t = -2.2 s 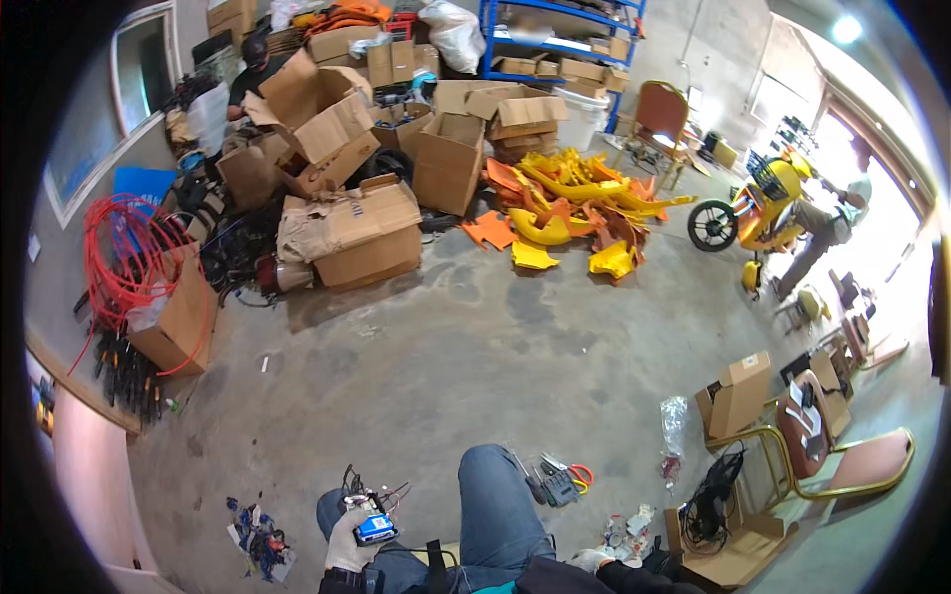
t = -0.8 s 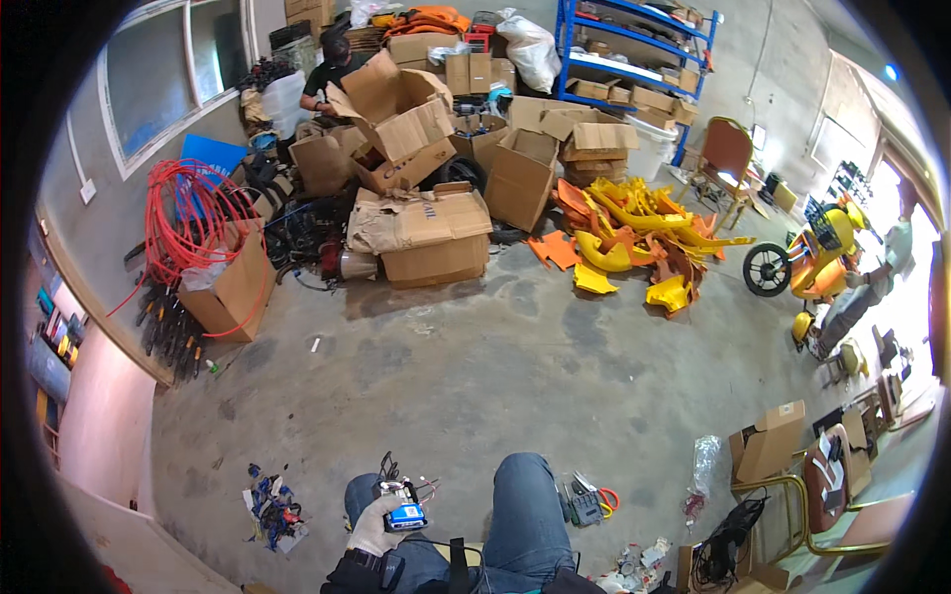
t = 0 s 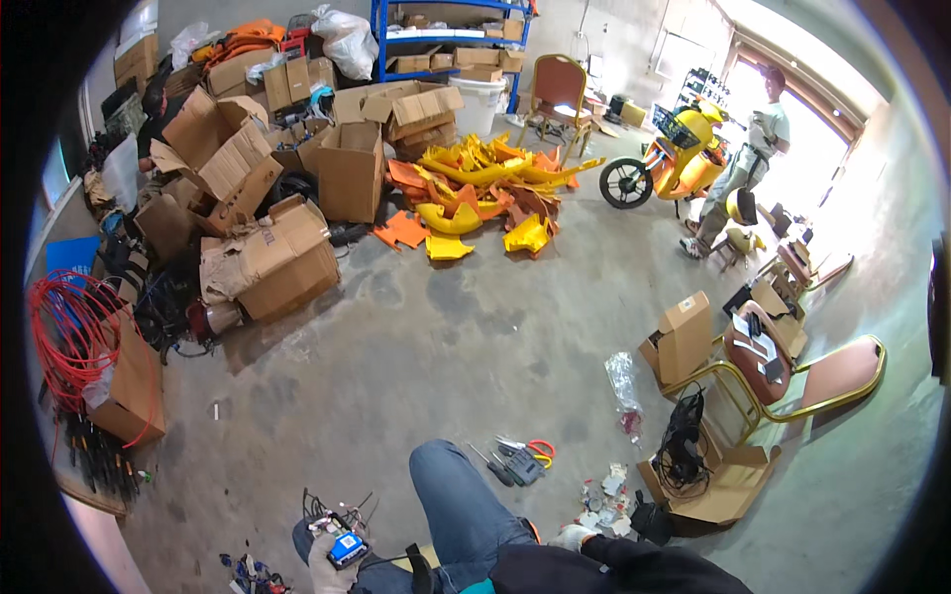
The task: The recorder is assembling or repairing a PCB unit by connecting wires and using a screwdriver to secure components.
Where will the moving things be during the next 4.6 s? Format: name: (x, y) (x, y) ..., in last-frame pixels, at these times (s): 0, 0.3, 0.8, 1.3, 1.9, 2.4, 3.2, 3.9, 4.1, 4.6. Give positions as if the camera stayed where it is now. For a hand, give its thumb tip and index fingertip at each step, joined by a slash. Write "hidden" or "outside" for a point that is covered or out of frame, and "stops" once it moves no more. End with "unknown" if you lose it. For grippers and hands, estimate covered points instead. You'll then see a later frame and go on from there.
screwdriver with black and red handle: hidden hidden hidden hidden hidden hidden (407, 396) (346, 481) (350, 504) (360, 500)
left hand: (326, 536)/(329, 524) (329, 540)/(330, 528) (354, 554)/(342, 536) (324, 535)/(326, 524) (335, 531)/(341, 526) (342, 522)/(344, 513) (333, 526)/(337, 517) (328, 524)/(331, 515) (327, 524)/(333, 515) (337, 532)/(342, 517)
right hand: (555, 551)/(548, 549) (554, 552)/(548, 549) (558, 533)/(561, 529) (539, 521)/(551, 529) (541, 521)/(550, 522) (543, 507)/(549, 506) (419, 396)/(415, 392) (353, 508)/(355, 498) (358, 525)/(366, 509) (354, 510)/(366, 516)

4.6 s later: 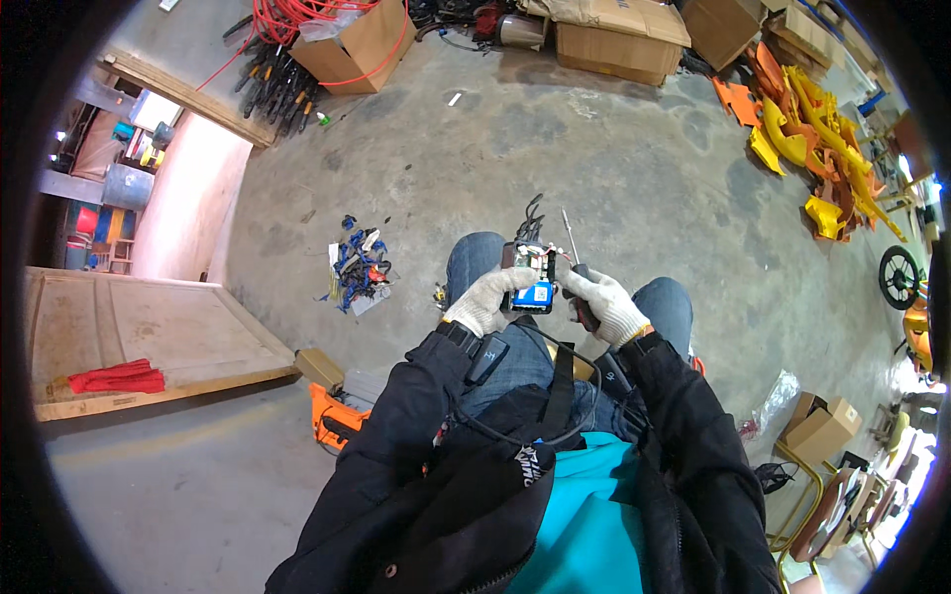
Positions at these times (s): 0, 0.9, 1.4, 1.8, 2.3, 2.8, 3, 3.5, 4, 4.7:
blue battery pack: (532, 296) (532, 296) (531, 298) (528, 299) (533, 306) (576, 294) (653, 281) (709, 352) (689, 397) (668, 381)
screwdriver with black and red handle: (578, 267) (584, 260) (580, 265) (558, 273) (576, 272) (628, 254) (705, 257) (741, 346) (712, 402) (691, 384)
left hand: (532, 275)/(543, 266) (515, 253)/(541, 258) (505, 253)/(541, 262) (495, 246)/(543, 265) (494, 244)/(542, 262) (490, 243)/(536, 258) (490, 244)/(546, 259) (491, 244)/(544, 257) (503, 237)/(538, 254) (509, 248)/(529, 257)
right hand: (566, 271)/(565, 284) (564, 277)/(563, 274) (562, 278)/(559, 280) (551, 297)/(555, 285) (562, 294)/(565, 291) (608, 274)/(608, 269) (684, 271)/(683, 268) (732, 348)/(731, 351) (701, 403)/(694, 404) (674, 384)/(670, 389)

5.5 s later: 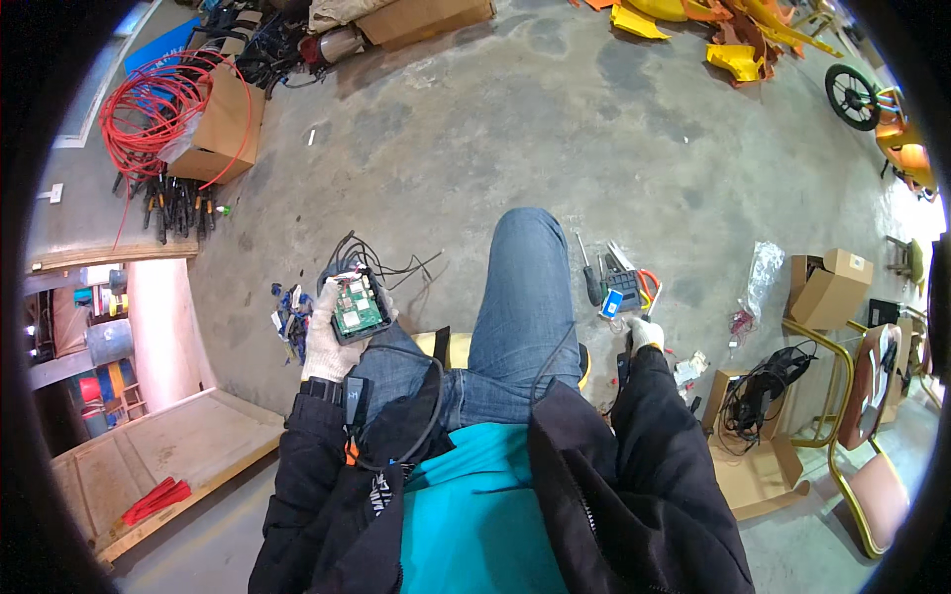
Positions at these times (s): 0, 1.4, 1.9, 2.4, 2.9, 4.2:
black-cased circuit board unit with wires: (358, 304) (371, 301) (383, 298) (476, 210) (499, 191) (519, 180)
screwdriver with black and red handle: (648, 315) (456, 244) (432, 300) (496, 257) (506, 243) (513, 236)
left hand: (328, 280)/(360, 276) (341, 286)/(363, 272) (355, 299)/(376, 267) (315, 327)/(341, 302) (338, 356)/(349, 338) (339, 380)/(349, 364)
right hand: (630, 319)/(630, 329) (459, 266)/(463, 236) (406, 300)/(424, 294) (484, 236)/(482, 233) (497, 217)/(495, 212) (510, 201)/(514, 195)

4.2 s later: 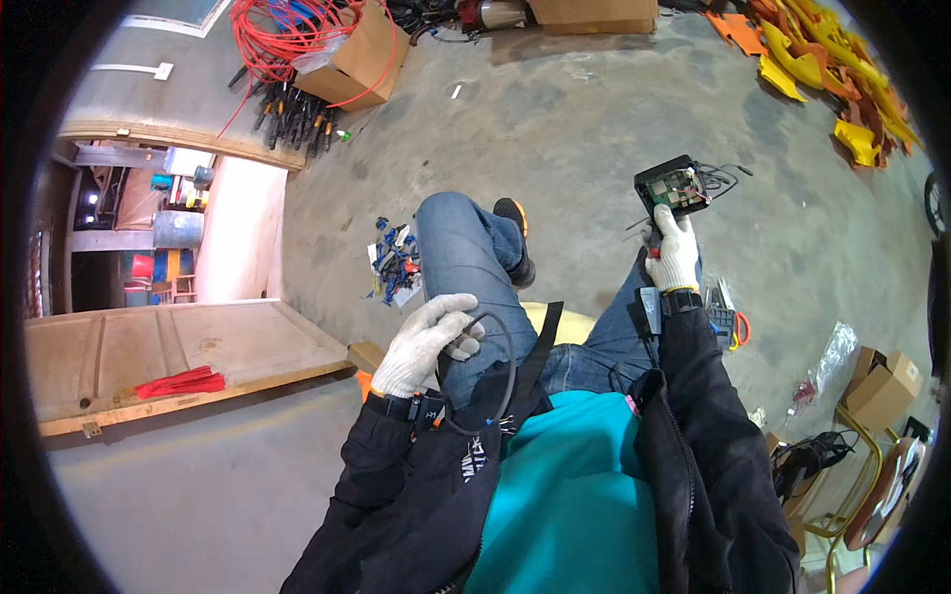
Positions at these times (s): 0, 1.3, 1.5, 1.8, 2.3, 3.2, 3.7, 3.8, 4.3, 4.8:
black-cased circuit board unit with wires: (672, 190) (672, 190) (673, 189) (680, 189) (748, 226) (779, 258) (778, 255) (777, 258) (764, 252) (784, 295)
screwdriver with black and red handle: (652, 239) (653, 241) (653, 239) (656, 241) (726, 271) (757, 302) (755, 303) (752, 304) (743, 299) (757, 336)
left hand: (461, 317)/(472, 306) (473, 313)/(480, 301) (475, 312)/(482, 300) (480, 311)/(488, 299) (508, 279)/(521, 275) (524, 321)/(524, 314) (517, 305)/(512, 311) (505, 307)/(506, 315) (529, 295)/(538, 295) (532, 290)/(540, 292)
right hand: (660, 207)/(662, 203) (661, 206)/(663, 202) (661, 206)/(662, 203) (666, 206)/(667, 201) (737, 244)/(735, 241) (772, 282)/(770, 281) (773, 276)/(764, 280) (774, 279)/(763, 281) (740, 294)/(752, 275) (751, 336)/(765, 316)

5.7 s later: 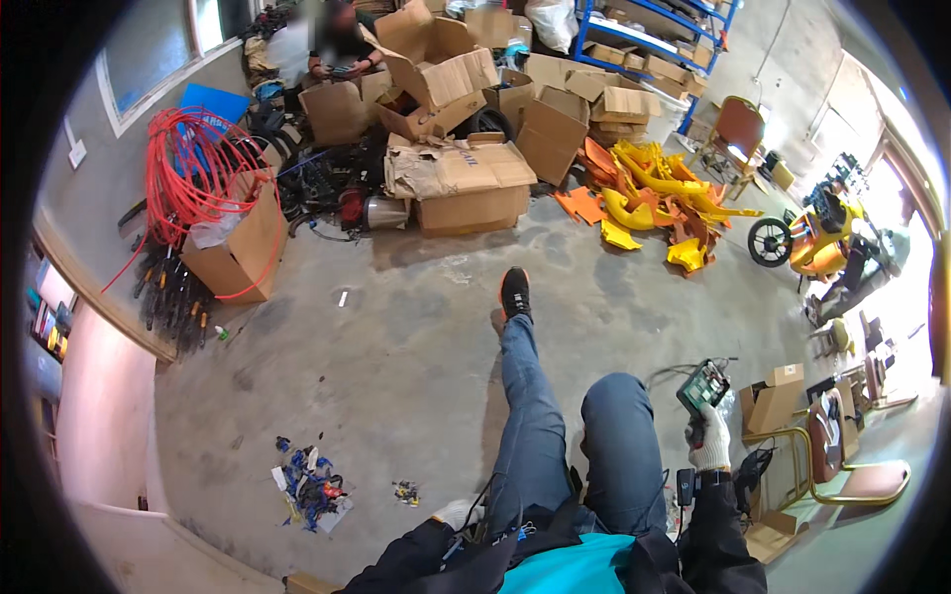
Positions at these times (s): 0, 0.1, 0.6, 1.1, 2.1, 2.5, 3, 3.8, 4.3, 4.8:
black-cased circuit board unit with wires: (704, 388) (700, 390) (678, 383) (665, 386) (660, 387) (644, 371) (672, 370) (650, 290) (595, 276) (699, 245)
screwdriver with black and red handle: (695, 428) (692, 428) (677, 418) (665, 420) (662, 420) (648, 406) (671, 405) (655, 328) (615, 302) (730, 268)
left hand: (487, 513)/(485, 506) (489, 510)/(487, 506) (489, 508)/(492, 505) (481, 516)/(474, 515) (462, 519)/(454, 514) (464, 502)/(453, 500) (519, 436)/(490, 445) (486, 462)/(466, 470) (489, 446)/(473, 456) (478, 443)/(462, 454)
right hand: (703, 403)/(700, 407) (702, 404)/(700, 408) (685, 396)/(682, 402) (670, 395)/(667, 402) (666, 397)/(659, 402) (652, 384)/(648, 389) (678, 383)/(672, 388) (659, 307)/(655, 310) (611, 282)/(607, 289) (716, 250)/(718, 256)

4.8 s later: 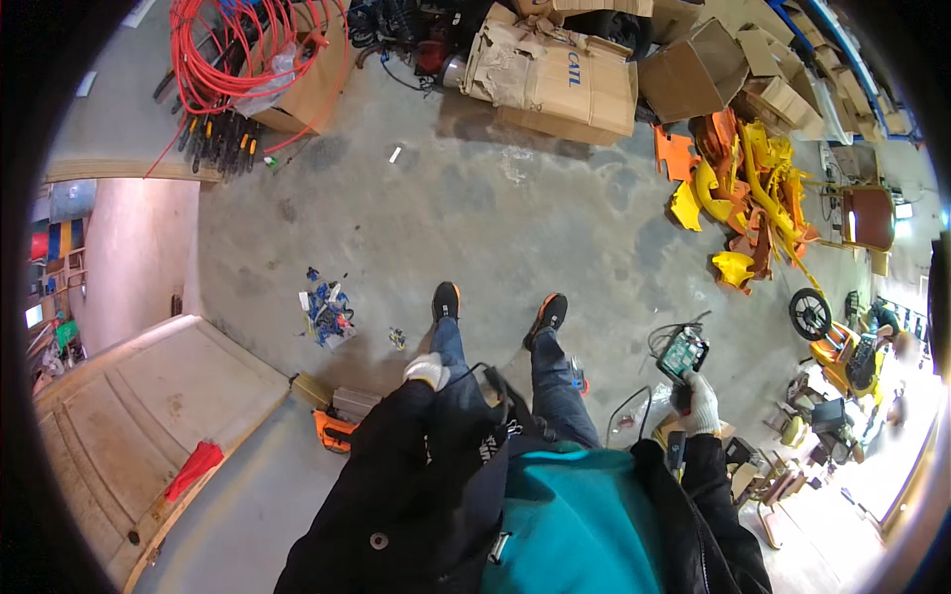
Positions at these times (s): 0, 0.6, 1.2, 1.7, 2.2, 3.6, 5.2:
black-cased circuit board unit with wires: (684, 353) (683, 353) (645, 325) (640, 303) (629, 351) (600, 372) (560, 338)
screwdriver with black and red handle: (681, 394) (680, 389) (643, 358) (633, 337) (618, 380) (592, 395) (553, 368)
left hand: (449, 367)/(437, 364) (455, 362)/(447, 361) (422, 346)/(409, 350) (452, 270)/(445, 274) (466, 339)/(464, 338) (475, 385)/(474, 381) (476, 346)/(490, 342)
right hand: (688, 371)/(684, 376) (689, 367)/(684, 373) (650, 339)/(645, 343) (642, 320)/(637, 320) (629, 368)/(624, 366) (603, 384)/(599, 382) (562, 360)/(558, 352)

